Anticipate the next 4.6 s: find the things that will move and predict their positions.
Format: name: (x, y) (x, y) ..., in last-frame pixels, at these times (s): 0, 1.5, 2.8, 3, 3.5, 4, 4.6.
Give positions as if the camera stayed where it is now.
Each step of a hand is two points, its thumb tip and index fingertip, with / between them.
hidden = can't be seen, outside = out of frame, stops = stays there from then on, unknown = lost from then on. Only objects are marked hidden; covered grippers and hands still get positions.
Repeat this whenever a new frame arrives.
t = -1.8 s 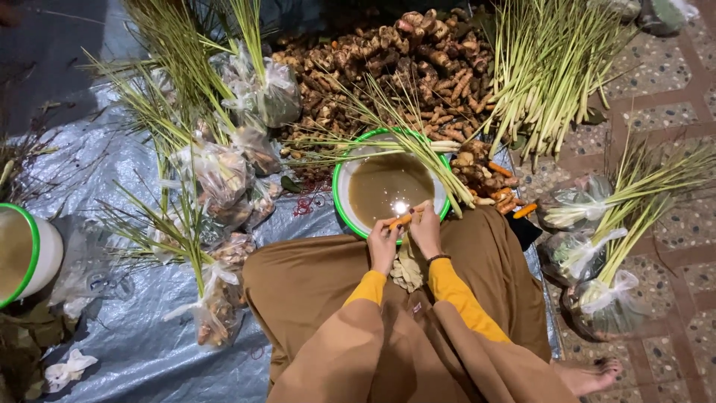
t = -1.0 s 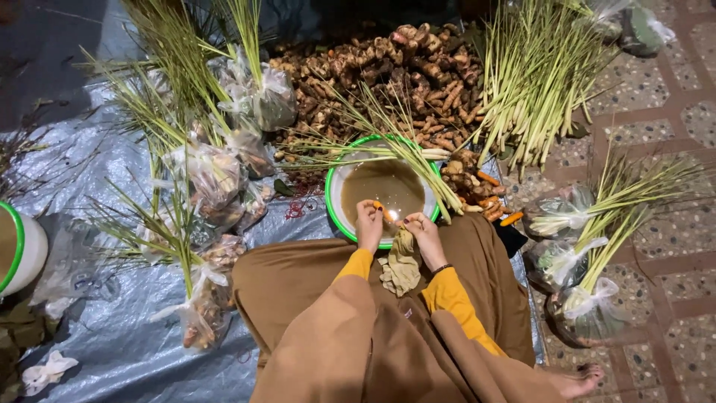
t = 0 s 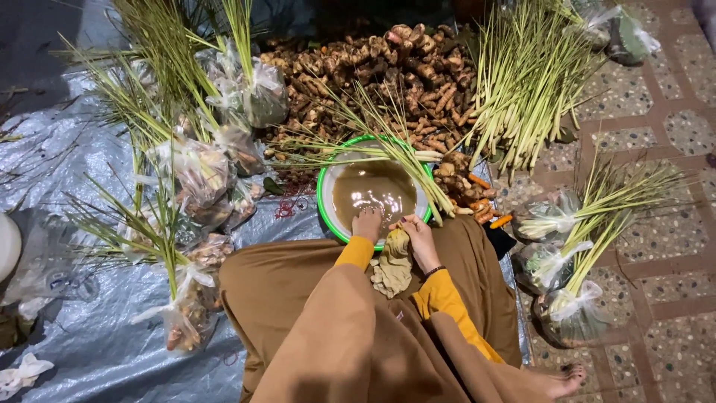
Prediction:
left hand: (378, 230)/(376, 215) (384, 236)/(383, 217) (382, 225)/(381, 223) (381, 224)/(377, 222) (390, 219)/(390, 214) (374, 217)/(378, 196) (380, 228)/(386, 220)
right hand: (402, 220)/(399, 220) (386, 229)/(385, 213) (397, 226)/(394, 218) (404, 238)/(401, 236) (405, 230)/(400, 234) (421, 216)/(418, 210) (385, 232)/(393, 212)

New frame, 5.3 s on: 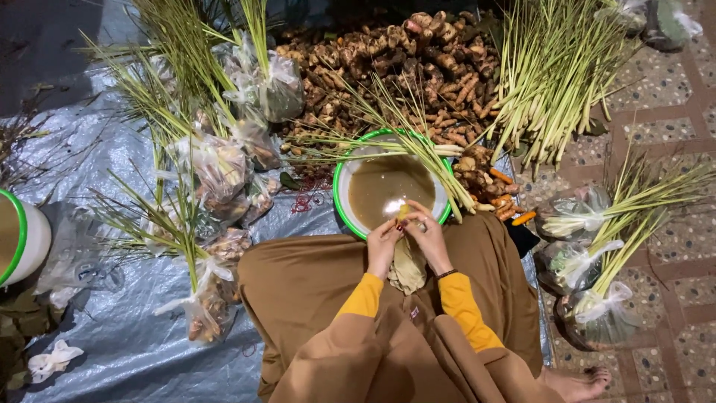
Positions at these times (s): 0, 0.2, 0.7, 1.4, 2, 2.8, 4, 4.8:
left hand: (399, 230)/(393, 218) (400, 232)/(396, 221) (406, 234)/(402, 223) (405, 230)/(403, 225) (391, 226)/(403, 235) (405, 233)/(408, 251) (399, 226)/(397, 248) (407, 220)/(388, 237)
right hand: (402, 224)/(402, 218) (402, 225)/(405, 209) (413, 208)/(408, 205) (404, 215)/(402, 213) (415, 222)/(413, 206) (408, 213)/(416, 229) (413, 218)/(414, 237) (408, 218)/(401, 232)

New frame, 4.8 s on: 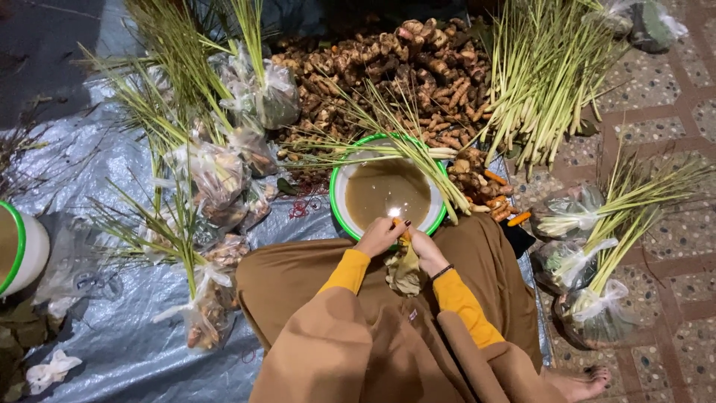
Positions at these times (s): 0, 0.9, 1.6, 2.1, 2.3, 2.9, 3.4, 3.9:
orange turmeric root: (401, 228) (393, 214) (392, 225) (390, 226) (390, 226) (388, 228) (385, 231) (386, 234)
left hand: (405, 221)/(387, 238) (396, 222)/(387, 205) (385, 219)/(394, 227) (390, 221)/(387, 219) (391, 219)/(388, 219) (398, 216)/(394, 233) (393, 221)/(392, 236) (395, 224)/(388, 238)
right hand: (407, 219)/(400, 233) (403, 217)/(399, 212) (390, 226)/(397, 207) (398, 220)/(404, 234) (403, 223)/(403, 236) (401, 223)/(403, 228) (400, 217)/(391, 233) (402, 218)/(396, 237)

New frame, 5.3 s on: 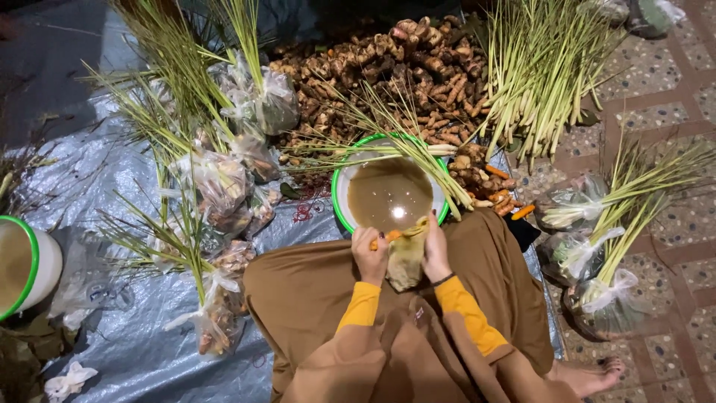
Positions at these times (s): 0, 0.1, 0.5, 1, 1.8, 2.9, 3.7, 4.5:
orange turmeric root: (385, 240) (381, 237) (389, 225) (401, 224) (412, 225) (409, 231) stops
left hand: (383, 231)/(380, 246) (379, 231)/(377, 244) (385, 224)/(386, 231) (384, 236)/(393, 226) (400, 240)/(404, 226) (395, 227)/(401, 227) (395, 232)/(396, 242) (393, 226)/(399, 229)
right hand: (433, 209)/(424, 220) (435, 208)/(426, 220) (400, 235)/(400, 205) (409, 221)/(402, 214) (415, 221)/(414, 221) (406, 230)/(405, 228) (411, 229)/(409, 228) (408, 234)/(405, 228)

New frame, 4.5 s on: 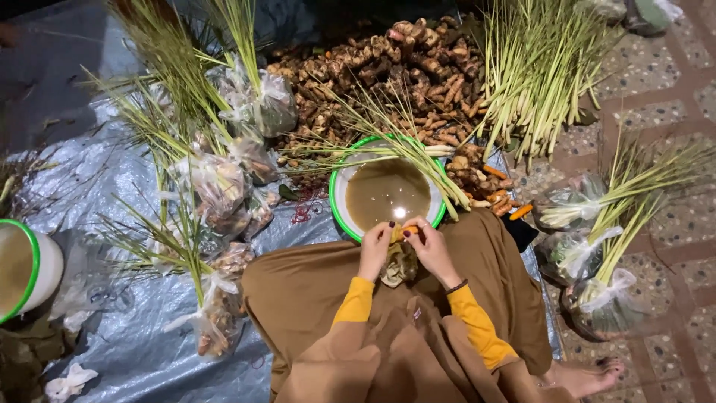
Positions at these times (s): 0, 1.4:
orange turmeric root: (406, 232) (480, 201)
right hand: (404, 233)/(401, 227) (438, 209)/(433, 200)

